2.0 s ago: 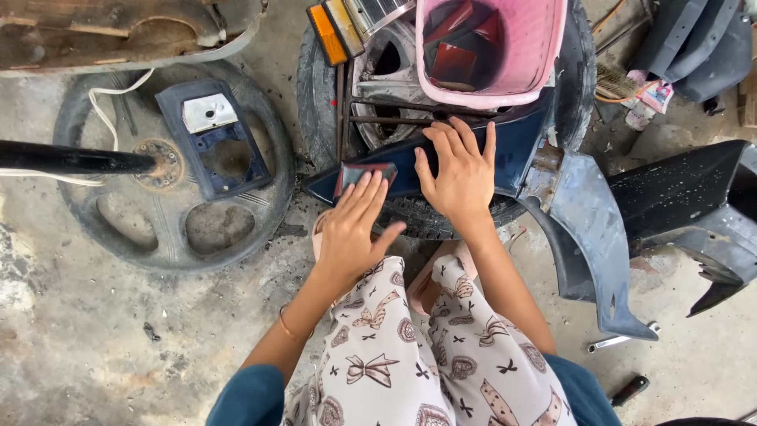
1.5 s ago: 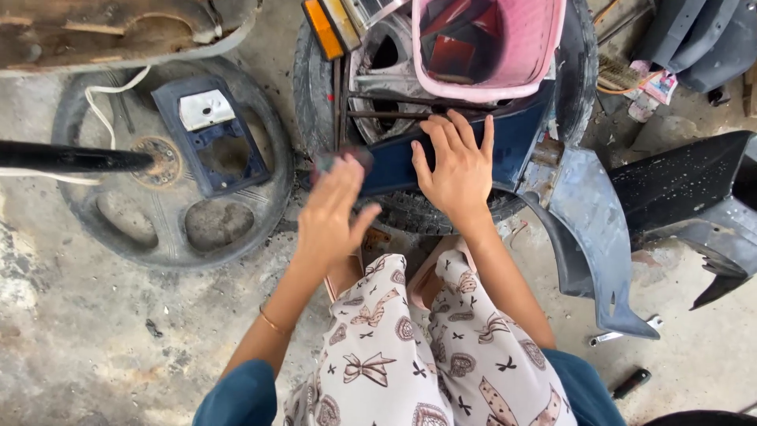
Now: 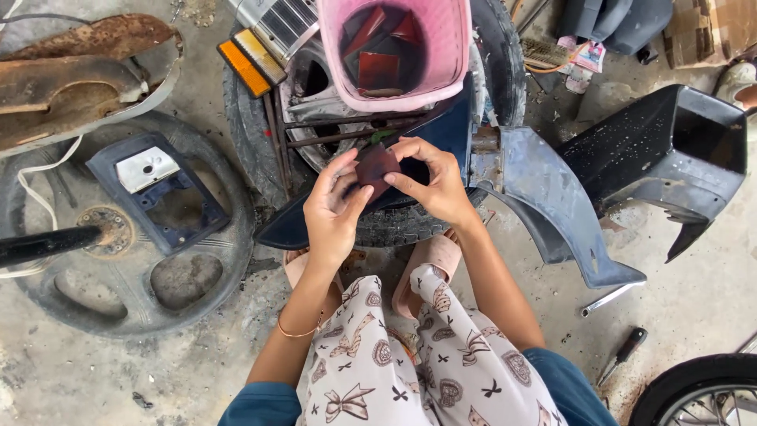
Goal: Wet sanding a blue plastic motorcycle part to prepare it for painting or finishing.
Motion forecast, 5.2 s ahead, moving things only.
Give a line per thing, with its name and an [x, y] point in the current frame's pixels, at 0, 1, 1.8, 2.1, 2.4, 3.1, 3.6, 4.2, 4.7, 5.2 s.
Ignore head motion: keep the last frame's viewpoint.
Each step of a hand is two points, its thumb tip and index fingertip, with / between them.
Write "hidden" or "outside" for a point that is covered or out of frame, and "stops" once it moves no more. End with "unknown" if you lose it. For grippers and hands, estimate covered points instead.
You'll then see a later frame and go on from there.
folded red-grey sandpaper: [376, 168] [387, 39] [372, 159] [459, 110] [388, 140] [444, 127] [418, 149] [469, 127] [402, 163] [405, 150]
dark blue plastic motorcycle panel: [390, 183] [378, 173] [381, 172] [389, 168] [386, 167] [386, 168] [387, 174] [402, 161] [400, 163] [394, 163]
left hand: [368, 187]/[350, 153] [333, 226]/[327, 225] [338, 221]/[302, 181] [342, 220]/[306, 184] [339, 221]/[303, 182] [341, 221]/[305, 183] [343, 223]/[307, 183] [360, 212]/[314, 170] [378, 201]/[346, 155] [381, 202]/[348, 152]
right hand: [386, 176]/[388, 164] [394, 48]/[390, 32] [349, 211]/[363, 160] [426, 141]/[452, 109] [373, 191]/[390, 146] [407, 172]/[438, 125] [388, 203]/[405, 150] [420, 168]/[456, 123] [377, 221]/[395, 164] [379, 214]/[400, 151]

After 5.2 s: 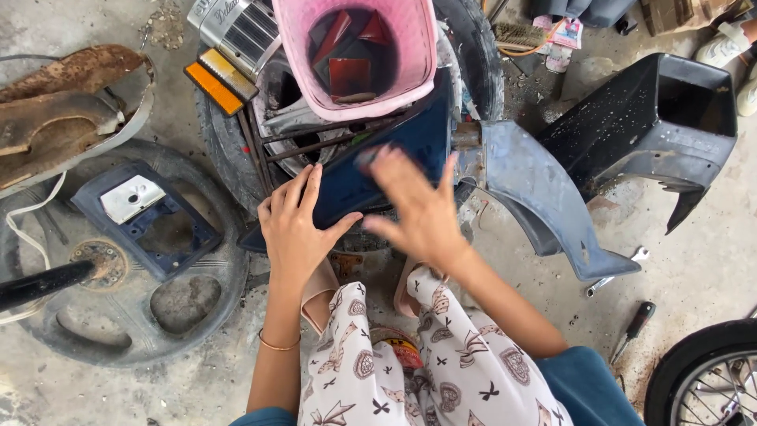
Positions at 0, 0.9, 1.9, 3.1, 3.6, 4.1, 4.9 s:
folded red-grey sandpaper: [376, 160] [428, 134] [396, 189] [308, 201] [338, 202] [315, 197] [247, 225]
dark blue plastic motorcycle panel: [369, 173] [384, 169] [378, 171] [368, 176] [361, 177] [360, 181] [353, 183]
left hand: [360, 212]/[321, 167] [366, 214]/[325, 170] [363, 212]/[323, 170] [335, 205]/[276, 175] [356, 216]/[333, 177] [379, 220]/[337, 177] [294, 226]/[256, 203]
right hand: [357, 226]/[372, 161] [401, 188]/[423, 135] [379, 224]/[379, 200] [311, 242]/[298, 208] [359, 192]/[349, 182] [358, 169]/[352, 143] [357, 168]/[347, 143]

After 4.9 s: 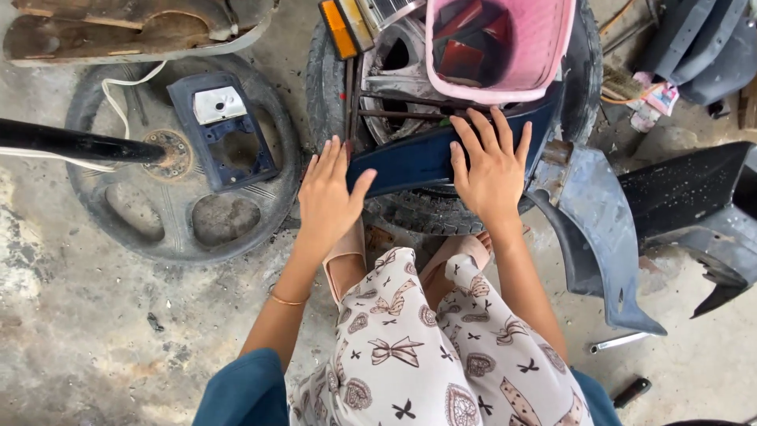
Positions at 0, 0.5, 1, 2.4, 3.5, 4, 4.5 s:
folded red-grey sandpaper: [332, 160] [383, 158] [382, 155] [380, 176] [326, 166] [341, 170] [416, 155]
left hand: [376, 175]/[345, 145] [435, 204]/[403, 148] [439, 194]/[410, 140] [413, 217]/[403, 173] [376, 195]/[341, 154] [388, 202]/[357, 160] [459, 198]/[437, 149]

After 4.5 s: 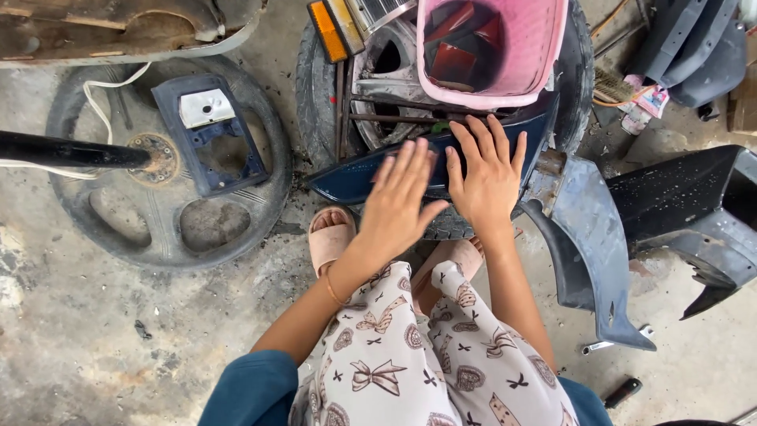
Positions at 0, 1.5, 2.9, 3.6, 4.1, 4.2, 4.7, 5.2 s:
folded red-grey sandpaper: [408, 162] [346, 174] [300, 178] [379, 181] [398, 160] [387, 140] [407, 158] [409, 168]
dark blue plastic motorcycle panel: [441, 160] [438, 163] [437, 162] [444, 164] [444, 163] [446, 162] [455, 167] [456, 166]
left hand: [452, 206]/[430, 155] [390, 206]/[362, 165] [351, 191]/[316, 161] [423, 223]/[401, 175] [443, 201]/[421, 149] [431, 172]/[405, 127] [453, 201]/[435, 148] [451, 215]/[436, 161]
right hand: [450, 146]/[455, 123] [450, 149]/[455, 125] [448, 146]/[454, 124] [451, 148]/[457, 126] [454, 146]/[460, 124] [459, 146]/[461, 122] [492, 136]/[514, 100] [502, 138]/[515, 109]

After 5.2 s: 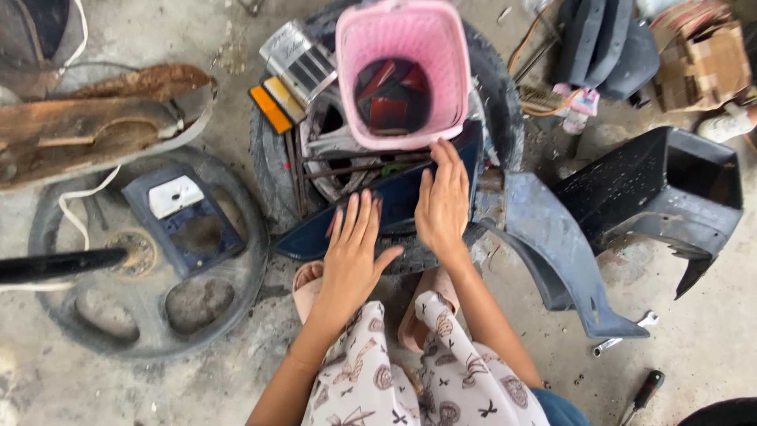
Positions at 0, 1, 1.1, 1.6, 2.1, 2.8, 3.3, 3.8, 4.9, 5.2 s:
folded red-grey sandpaper: [356, 214] [331, 228] [345, 207] [339, 221] [336, 228] [294, 233] [331, 222] [354, 208] [272, 240] [284, 240]
left hand: [406, 248]/[380, 202] [383, 256]/[355, 212] [399, 237]/[370, 193] [384, 246]/[363, 208] [389, 255]/[357, 214] [348, 247]/[307, 216] [387, 248]/[349, 209] [406, 230]/[371, 192] [322, 238]/[282, 216] [329, 252]/[294, 224]
right hand: [429, 170]/[433, 144] [416, 167]/[424, 148] [415, 168]/[423, 149] [407, 169]/[415, 154] [404, 170]/[413, 161] [402, 169]/[410, 164] [399, 173]/[409, 164] stops

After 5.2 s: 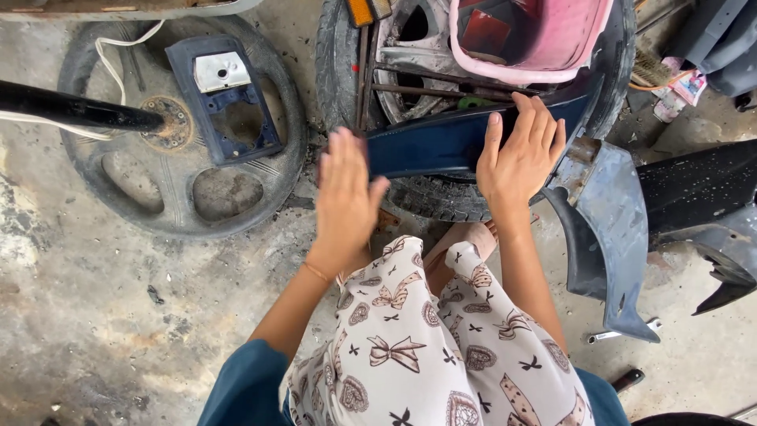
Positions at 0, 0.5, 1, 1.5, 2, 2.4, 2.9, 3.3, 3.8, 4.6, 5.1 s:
folded red-grey sandpaper: [344, 154] [321, 147] [332, 161] [351, 179] [329, 171] [312, 160] [341, 170] [320, 153] [384, 174] [338, 162] [440, 131]
left hand: [390, 179]/[358, 139] [336, 163]/[325, 138] [355, 183]/[349, 159] [377, 201]/[374, 177] [340, 186]/[337, 171] [318, 176]/[318, 164] [353, 189]/[356, 180] [318, 171]/[322, 159] [396, 192]/[391, 184] [345, 180]/[344, 169] [474, 190]/[470, 138]
right hand: [495, 114]/[514, 96] [486, 111]/[511, 94] [488, 113]/[510, 97] [486, 112]/[510, 97] [487, 112]/[509, 97] [491, 112]/[510, 96] [492, 115]/[512, 99] [487, 113]/[509, 97] [494, 111]/[509, 97] [492, 110]/[510, 96] [514, 114]/[515, 93]

